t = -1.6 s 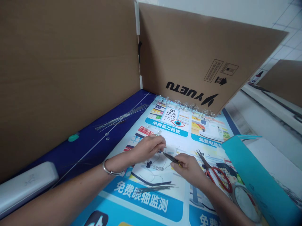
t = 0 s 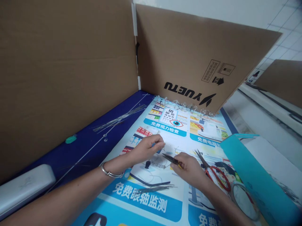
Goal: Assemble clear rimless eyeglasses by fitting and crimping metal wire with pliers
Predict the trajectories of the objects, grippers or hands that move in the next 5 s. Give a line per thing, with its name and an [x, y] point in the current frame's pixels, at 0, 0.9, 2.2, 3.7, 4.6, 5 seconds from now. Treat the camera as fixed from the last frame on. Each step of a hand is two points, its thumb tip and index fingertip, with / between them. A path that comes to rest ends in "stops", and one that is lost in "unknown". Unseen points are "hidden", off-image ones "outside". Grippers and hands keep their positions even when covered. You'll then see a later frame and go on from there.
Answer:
left hand: [163, 143]/[163, 148] [163, 143]/[163, 147] [163, 146]/[161, 148] stops
right hand: [173, 163]/[177, 167] [178, 162]/[179, 163] [177, 161]/[177, 161] [173, 163]/[177, 169] stops

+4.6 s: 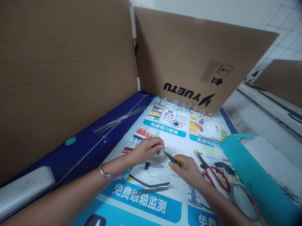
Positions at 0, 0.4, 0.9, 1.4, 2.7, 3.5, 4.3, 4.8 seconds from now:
yellow-handled needle-nose pliers: [175, 161] [175, 162] [174, 162] [174, 163] [174, 162] [177, 157] [174, 166] [167, 157]
clear eyeglass piece with thin wire: [159, 160] [159, 160] [159, 160] [159, 161] [149, 164] [159, 149] [154, 143] [154, 142]
left hand: [164, 146]/[163, 151] [163, 148]/[162, 153] [163, 149]/[162, 153] [163, 148]/[162, 153] [156, 144]/[155, 148] [158, 135]/[157, 140] [151, 130]/[153, 133] [150, 128]/[152, 132]
right hand: [172, 163]/[178, 169] [172, 165]/[177, 170] [172, 166]/[176, 172] [171, 165]/[177, 172] [170, 166]/[175, 171] [173, 159]/[174, 163] [175, 168]/[177, 166] [169, 157]/[169, 158]

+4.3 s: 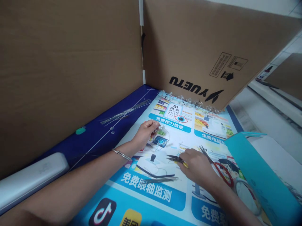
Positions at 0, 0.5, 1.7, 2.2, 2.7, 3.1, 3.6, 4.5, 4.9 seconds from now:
yellow-handled needle-nose pliers: [180, 160] [173, 151] [185, 149] [181, 148] [181, 149] [180, 151] [181, 150] [186, 146] [183, 146]
clear eyeglass piece with thin wire: [161, 137] [160, 136] [164, 140] [166, 147] [169, 150] [167, 149] [167, 150] [168, 143] [168, 146]
left hand: [158, 123]/[159, 127] [157, 122]/[159, 126] [162, 126]/[162, 131] [168, 136]/[174, 132] [171, 139]/[172, 142] [169, 140]/[175, 138] [169, 142]/[169, 144] [167, 131]/[176, 136] [172, 138]/[175, 137]
right hand: [180, 162]/[182, 160] [175, 151]/[175, 152] [185, 151]/[184, 150] [178, 150]/[176, 152] [178, 151]/[177, 152] [177, 154]/[176, 155] [181, 152]/[180, 147] [188, 149]/[188, 141] [189, 149]/[186, 142]

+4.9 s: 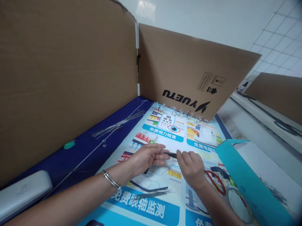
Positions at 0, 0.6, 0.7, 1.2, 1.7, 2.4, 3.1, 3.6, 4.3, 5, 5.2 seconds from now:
yellow-handled needle-nose pliers: [176, 156] [173, 160] [172, 160] [172, 161] [171, 163] [173, 167] [176, 159] [171, 163] stops
clear eyeglass piece with thin wire: [160, 157] [158, 161] [158, 161] [158, 162] [160, 162] [162, 163] [157, 158] stops
left hand: [164, 148]/[167, 147] [164, 148]/[162, 153] [164, 148]/[162, 154] [163, 149]/[164, 153] [164, 152]/[166, 155] [164, 156]/[169, 156] [160, 147]/[159, 153] [162, 148]/[161, 155] stops
right hand: [181, 159]/[178, 152] [178, 161]/[174, 154] [178, 161]/[174, 154] [178, 162]/[174, 155] [174, 164]/[174, 164] [173, 169]/[174, 171] [177, 161]/[176, 159] [176, 164]/[172, 157] [175, 165]/[172, 158] stops

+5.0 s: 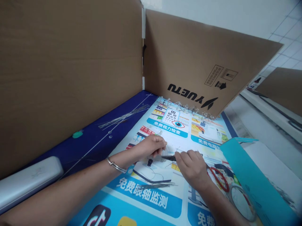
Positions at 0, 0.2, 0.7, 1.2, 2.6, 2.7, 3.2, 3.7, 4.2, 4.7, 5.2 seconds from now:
yellow-handled needle-nose pliers: [174, 158] [174, 158] [174, 161] [174, 164] [179, 152] stops
clear eyeglass piece with thin wire: [164, 153] [164, 152] [166, 155] [166, 156] [160, 152] [160, 152] [162, 156] stops
left hand: [167, 143]/[165, 150] [167, 143]/[164, 150] [168, 146]/[164, 153] [168, 152]/[164, 157] [159, 137]/[157, 141] [158, 140]/[155, 142] [159, 147]/[156, 146] [162, 150]/[159, 149] [163, 149]/[161, 149] [164, 148]/[164, 147] [164, 148]/[165, 148]
right hand: [180, 159]/[176, 154] [179, 159]/[176, 155] [175, 164]/[177, 164] [174, 166]/[176, 170] [178, 153]/[179, 155] stops

